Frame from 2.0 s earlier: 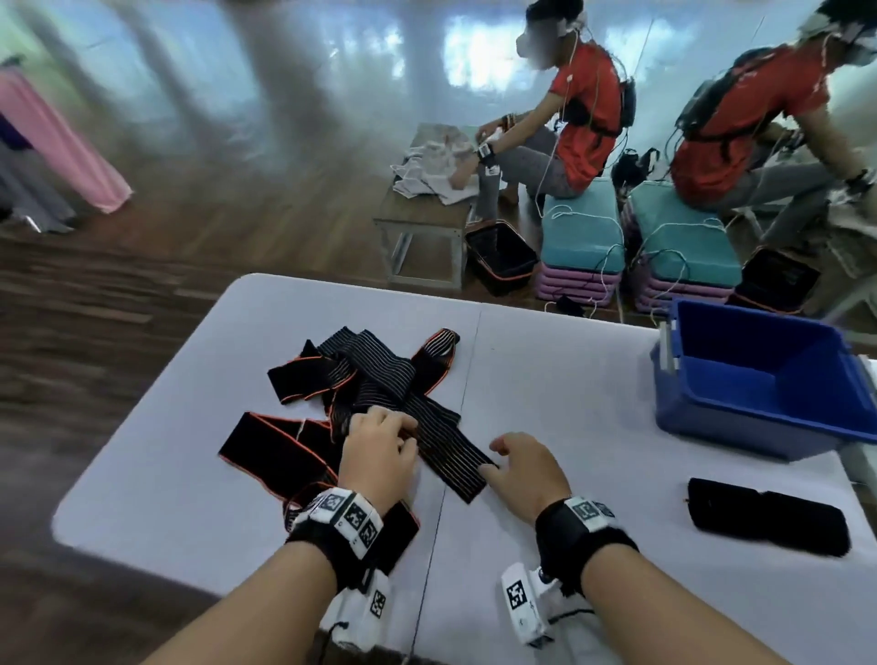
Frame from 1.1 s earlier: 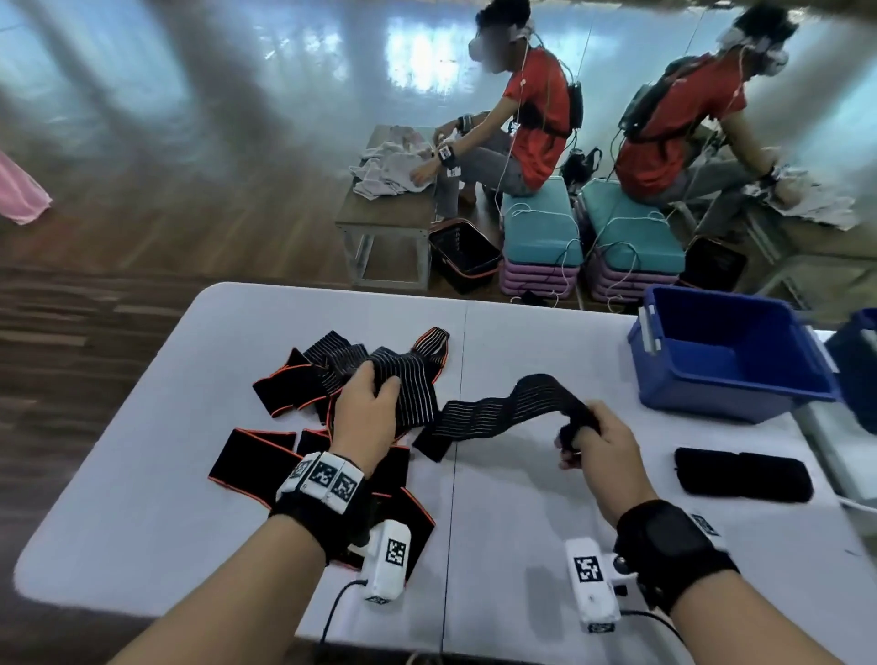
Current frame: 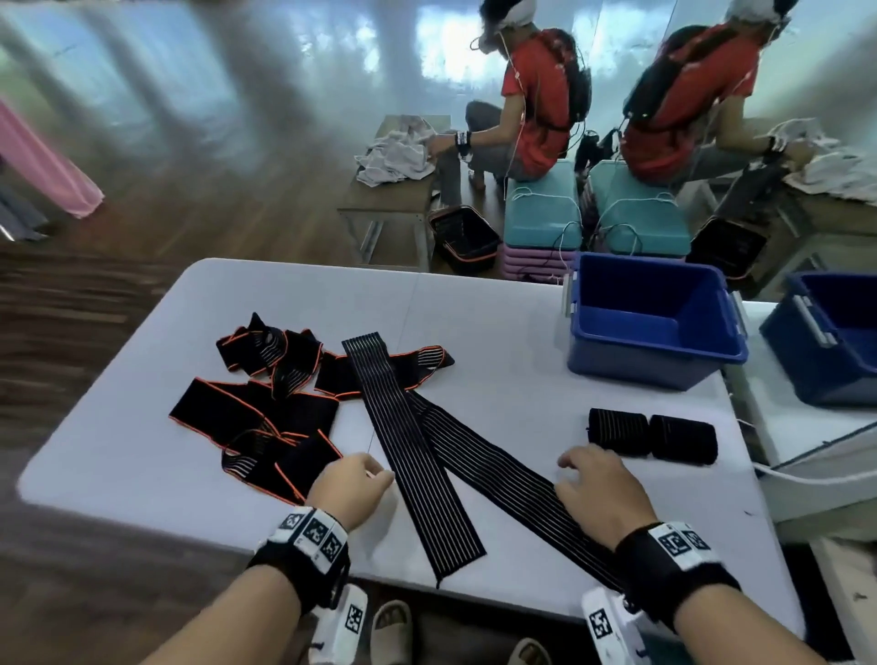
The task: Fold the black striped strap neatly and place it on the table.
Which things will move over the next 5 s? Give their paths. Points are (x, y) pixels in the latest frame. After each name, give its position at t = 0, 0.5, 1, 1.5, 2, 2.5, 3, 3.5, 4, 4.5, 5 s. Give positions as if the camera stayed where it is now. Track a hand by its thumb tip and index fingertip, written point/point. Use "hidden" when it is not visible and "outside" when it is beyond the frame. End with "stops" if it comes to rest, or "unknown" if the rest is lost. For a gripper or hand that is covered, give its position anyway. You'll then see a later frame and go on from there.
black striped strap: (410, 452) (410, 452) (409, 446) (400, 423) (445, 417) (436, 363) (447, 338) (440, 347) (435, 337) (492, 345) (479, 417)
black striped strap: (507, 483) (507, 483) (505, 452) (444, 388) (390, 445) (311, 398) (296, 350) (274, 360) (293, 324) (451, 323) (458, 383)
left hand: (390, 473)/(384, 483) (357, 349)/(352, 334) (366, 356)/(353, 341) (401, 324)/(406, 304) (452, 293)/(481, 272) (446, 179)/(471, 169) (450, 159)/(459, 138) (451, 146)/(472, 142) (387, 147)/(403, 204) (465, 309)/(473, 340) (438, 446)/(436, 472)
right hand: (562, 476)/(558, 461) (427, 406)/(436, 394) (432, 415)/(435, 404) (476, 359)/(481, 363) (440, 337)/(479, 328) (502, 195)/(498, 163) (521, 154)/(550, 200) (508, 158)/(490, 142) (509, 215)/(493, 200) (520, 296)/(481, 327) (500, 327)/(465, 332)

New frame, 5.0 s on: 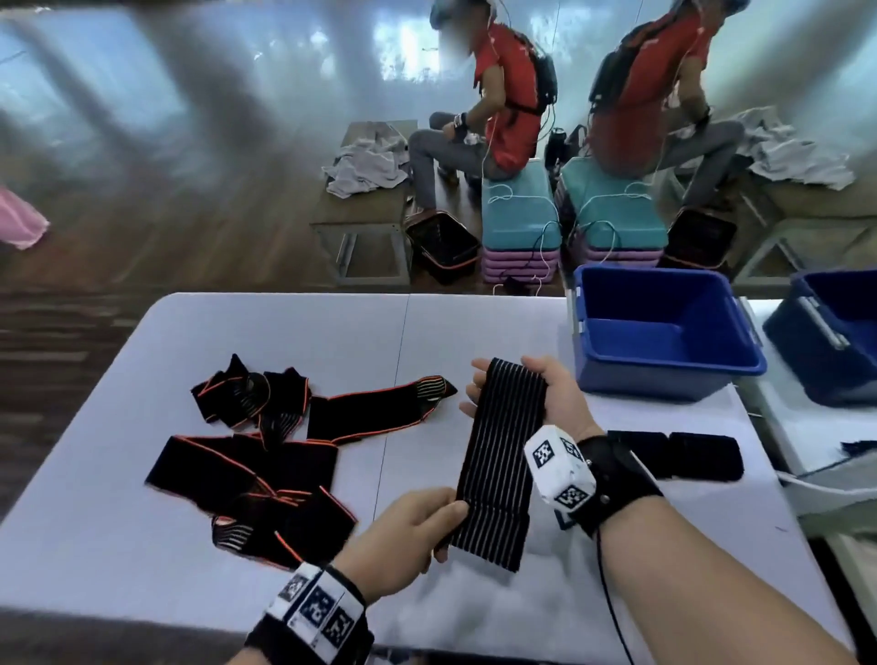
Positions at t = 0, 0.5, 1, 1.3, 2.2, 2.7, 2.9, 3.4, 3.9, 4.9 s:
black striped strap: (499, 459) (484, 453) (491, 454) (492, 445) (486, 470) (485, 466) (485, 465) (482, 472) stops
black striped strap: (499, 459) (484, 453) (491, 454) (492, 445) (486, 470) (485, 466) (485, 465) (482, 472) stops
left hand: (463, 505)/(462, 532) (446, 552)/(434, 577) (473, 556)/(445, 568) (462, 593)/(484, 546) (450, 605)/(474, 570) (462, 568)/(462, 535) (465, 579)/(479, 554) (468, 600)/(474, 565) (461, 558)/(463, 529) (459, 540)/(455, 539)
right hand: (516, 361)/(475, 367) (496, 338)/(486, 347) (494, 330)/(507, 317) (496, 520)/(499, 509) (515, 614)/(508, 599) (507, 575)/(512, 551) (506, 578)/(503, 545) (517, 597)/(502, 569) (507, 559)/(508, 521) (505, 542)/(516, 541)

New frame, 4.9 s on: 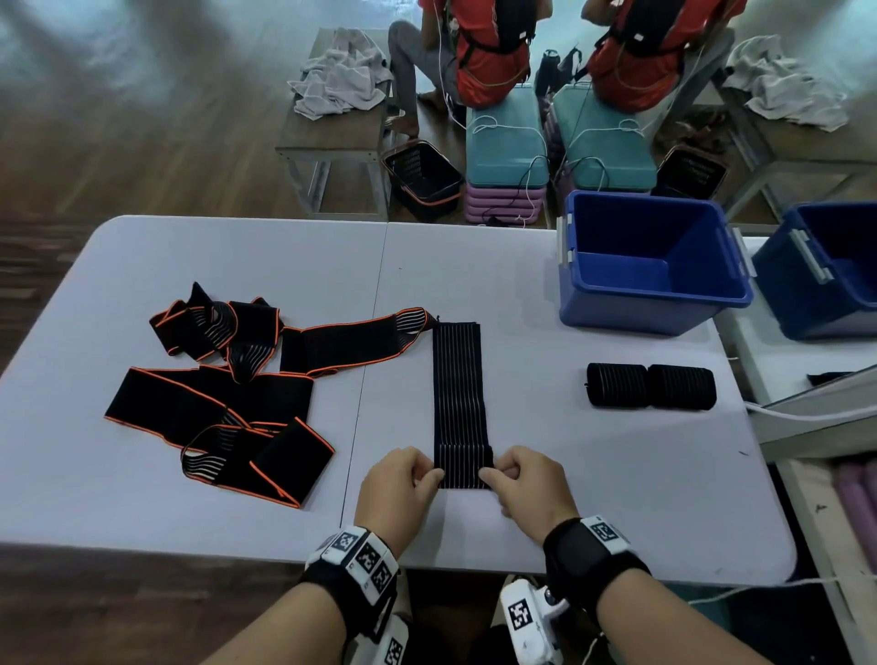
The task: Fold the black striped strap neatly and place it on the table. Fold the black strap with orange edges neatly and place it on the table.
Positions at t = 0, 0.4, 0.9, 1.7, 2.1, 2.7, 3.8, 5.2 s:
black striped strap: (460, 404) (463, 408) (464, 415) (464, 432) (468, 426) (468, 451) (573, 381) (573, 391)
black striped strap: (460, 404) (463, 408) (464, 415) (464, 432) (468, 426) (468, 451) (573, 381) (573, 391)
black strap with orange edges: (352, 343) (352, 343) (352, 343) (352, 343) (352, 343) (352, 343) (352, 343) (321, 306)
black strap with orange edges: (265, 463) (265, 463) (265, 463) (265, 463) (265, 463) (265, 463) (265, 463) (217, 421)
left hand: (438, 468)/(434, 467) (437, 485)/(443, 444) (440, 465)/(435, 467) (436, 474)/(439, 469) (441, 450)/(443, 427) (442, 474)/(448, 466) (547, 403)/(537, 376) (196, 353)/(188, 340)
right hand: (483, 469)/(494, 468) (485, 489)/(480, 445) (485, 467)/(493, 475) (482, 481)/(480, 479) (485, 454)/(494, 430) (488, 476)/(487, 477) (587, 394)/(590, 385) (374, 237)/(371, 234)

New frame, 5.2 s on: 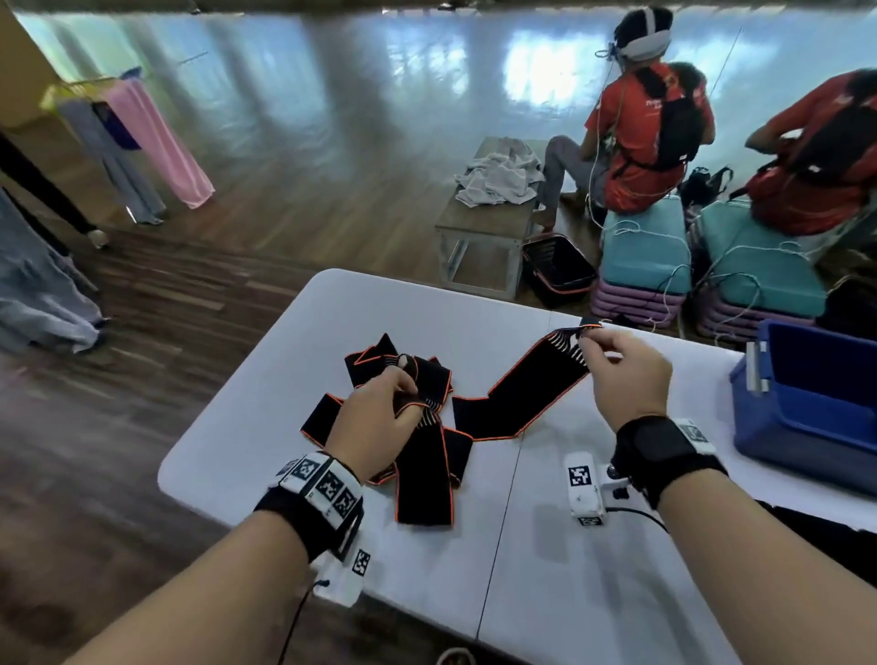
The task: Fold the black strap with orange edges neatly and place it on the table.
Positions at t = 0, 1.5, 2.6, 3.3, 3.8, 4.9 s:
black strap with orange edges: (528, 387) outside outside (872, 409) (683, 410) (598, 430)
black strap with orange edges: (423, 466) outside outside (828, 400) (669, 412) (590, 434)
left hand: (418, 403)/(417, 391) outside outside (772, 531)/(818, 503) (642, 514)/(644, 506) (498, 508)/(515, 489)
right hand: (586, 337)/(583, 334) outside outside outside (749, 246)/(746, 262) (684, 354)/(679, 361)

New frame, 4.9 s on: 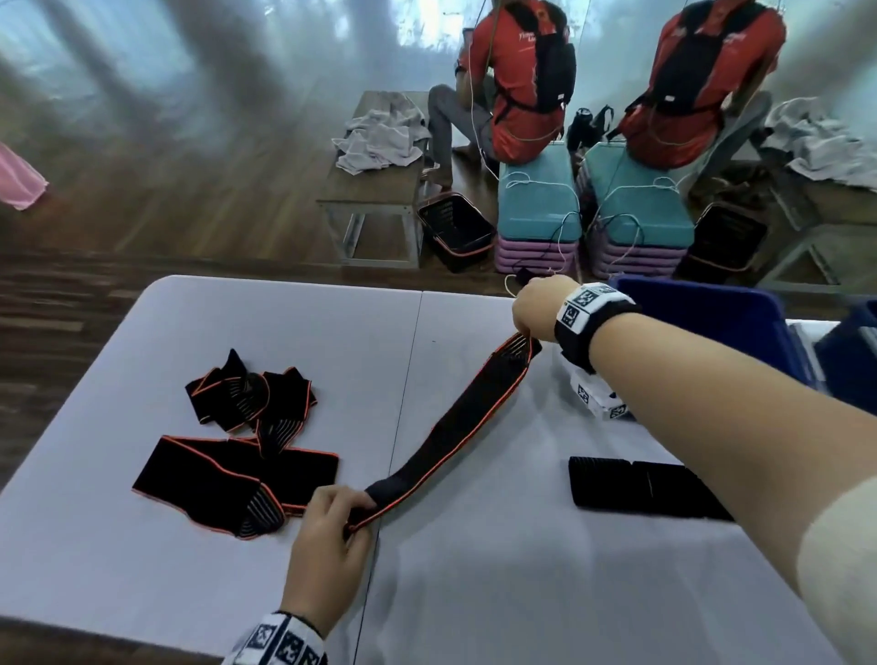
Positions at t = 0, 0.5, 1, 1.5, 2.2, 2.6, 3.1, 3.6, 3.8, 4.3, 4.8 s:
black strap with orange edges: (455, 428) (477, 450) (482, 459) (483, 467) (480, 460) (482, 453) (483, 449) (484, 444) (482, 444) (480, 450) (479, 462)
black strap with orange edges: (455, 428) (477, 450) (482, 459) (483, 467) (480, 460) (482, 453) (483, 449) (484, 444) (482, 444) (480, 450) (479, 462)
left hand: (363, 531)/(374, 511) (468, 595)/(468, 548) (437, 544)/(414, 578) (447, 553)/(436, 571) (432, 569)/(451, 550) (446, 554)/(451, 553) (452, 539)/(450, 550) (449, 525)/(451, 535) (452, 519)/(455, 499) (454, 546)/(463, 514) (459, 531)/(451, 512)
right hand: (541, 324)/(539, 332) (519, 364)/(505, 353) (481, 591)/(476, 548) (482, 633)/(483, 560) (490, 615)/(487, 573) (500, 579)/(484, 551) (498, 550)/(502, 562) (498, 534)/(500, 550) (497, 521)/(507, 507) (496, 552)/(495, 521) (499, 534)/(512, 539)

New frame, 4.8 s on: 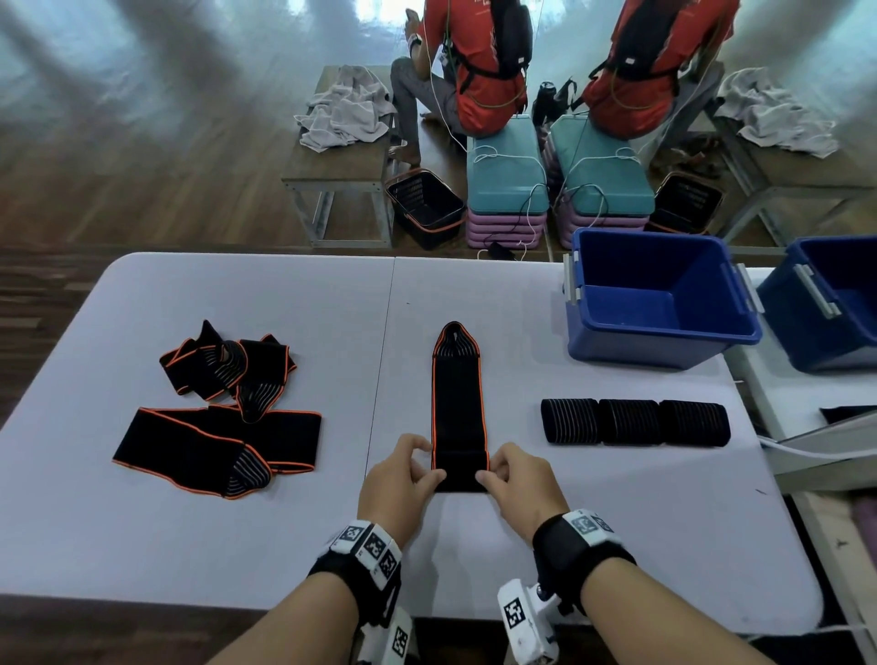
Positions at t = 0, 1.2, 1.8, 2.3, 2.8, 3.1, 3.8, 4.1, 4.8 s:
black strap with orange edges: (458, 409) (459, 428) (461, 425) (460, 433) (460, 444) (466, 434) (701, 516) (756, 492) (741, 490)
black strap with orange edges: (458, 409) (459, 428) (461, 425) (460, 433) (460, 444) (466, 434) (701, 516) (756, 492) (741, 490)
left hand: (442, 472)/(434, 455) (448, 490)/(446, 466) (439, 451)/(440, 444) (451, 449)/(436, 432) (447, 453)/(459, 433) (460, 412)/(469, 419) (664, 471)/(669, 491) (712, 493)/(703, 475) (483, 423)/(488, 431)
right hand: (479, 473)/(492, 475) (476, 486)/(481, 456) (488, 454)/(485, 456) (484, 453)/(483, 432) (480, 429)/(470, 431) (478, 411)/(479, 416) (704, 474)/(675, 491) (757, 505)/(744, 496) (565, 423)/(565, 430)

